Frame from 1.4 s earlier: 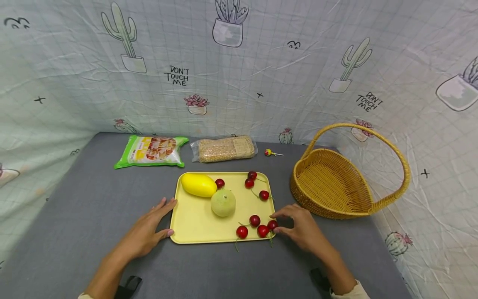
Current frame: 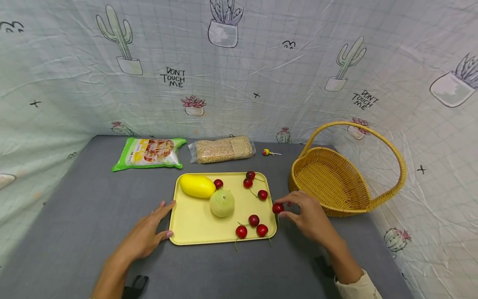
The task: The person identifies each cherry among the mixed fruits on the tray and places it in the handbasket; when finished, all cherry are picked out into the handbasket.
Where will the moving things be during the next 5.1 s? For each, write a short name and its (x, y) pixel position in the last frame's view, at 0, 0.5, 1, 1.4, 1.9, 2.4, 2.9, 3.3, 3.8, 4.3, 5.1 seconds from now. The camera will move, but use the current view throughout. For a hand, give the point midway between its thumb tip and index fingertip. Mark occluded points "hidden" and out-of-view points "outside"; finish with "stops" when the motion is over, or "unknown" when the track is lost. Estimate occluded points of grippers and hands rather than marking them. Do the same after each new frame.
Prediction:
red cherry: (278, 208) (289, 196) (302, 184) (309, 177) (313, 173) (316, 170) (317, 170) (315, 171) (311, 171) stops
right hand: (276, 211) (288, 198) (303, 186) (309, 179) (312, 174) (315, 170) (316, 170) (314, 170) stops

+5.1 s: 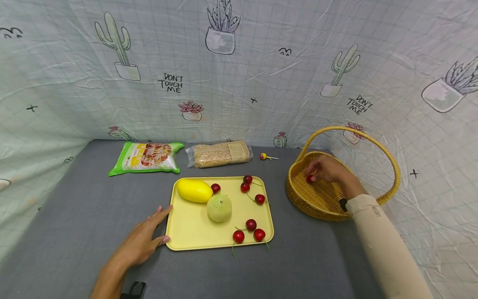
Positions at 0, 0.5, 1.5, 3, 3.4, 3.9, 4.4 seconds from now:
right hand: (309, 176) (307, 173) (289, 178) (258, 201) (257, 202) (255, 204) (258, 198)

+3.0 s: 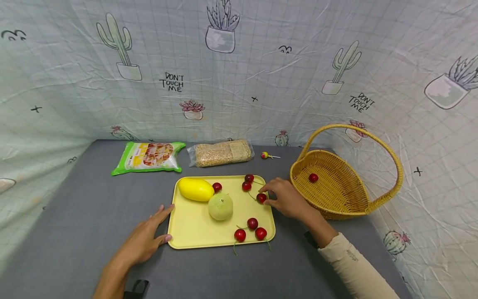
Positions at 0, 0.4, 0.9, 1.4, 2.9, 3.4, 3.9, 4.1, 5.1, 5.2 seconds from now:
dark red cherry: (261, 198) (262, 198) (260, 199) (262, 193) (292, 176) (303, 172) (307, 171) (307, 172) (303, 179) (303, 179)
right hand: (259, 200) (259, 201) (256, 202) (259, 197) (290, 178) (301, 174) (306, 173) (306, 173) (303, 181) (304, 181)

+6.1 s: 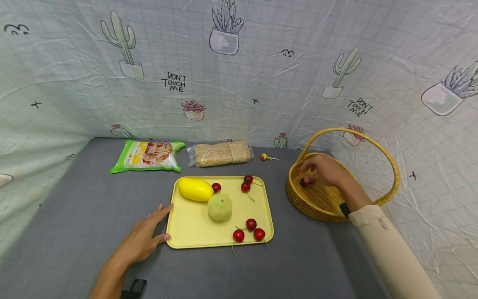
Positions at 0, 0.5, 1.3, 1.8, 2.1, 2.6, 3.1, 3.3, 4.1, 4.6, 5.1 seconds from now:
bright red cherry: (238, 236) (238, 236) (238, 236) (238, 236) (238, 236) (238, 236) (238, 236) (238, 237) (242, 231) (251, 221) (265, 209)
right hand: (301, 176) (299, 179) (282, 197) (265, 216) (253, 228) (243, 237) (238, 240) (237, 240) (241, 233) (251, 224) (266, 213)

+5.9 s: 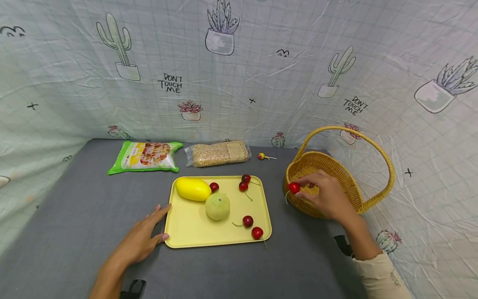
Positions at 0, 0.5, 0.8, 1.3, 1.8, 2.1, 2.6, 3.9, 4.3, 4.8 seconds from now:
bright red cherry: (294, 188) (303, 182) (308, 179) (309, 179) (312, 181) (314, 184) stops
right hand: (295, 190) (304, 185) (308, 181) (310, 181) (313, 183) (314, 186) (315, 188) (311, 186) (302, 192) (284, 206)

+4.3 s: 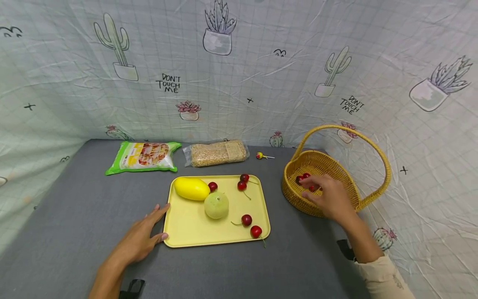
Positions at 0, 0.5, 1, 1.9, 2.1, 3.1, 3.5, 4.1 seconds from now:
bright red cherry: (255, 232) (255, 232) (255, 232) (254, 232) (254, 232) (257, 229) (263, 220) (272, 208)
right hand: (300, 190) (282, 204) (268, 220) (254, 234) (254, 234) (254, 231) (260, 223) (269, 211)

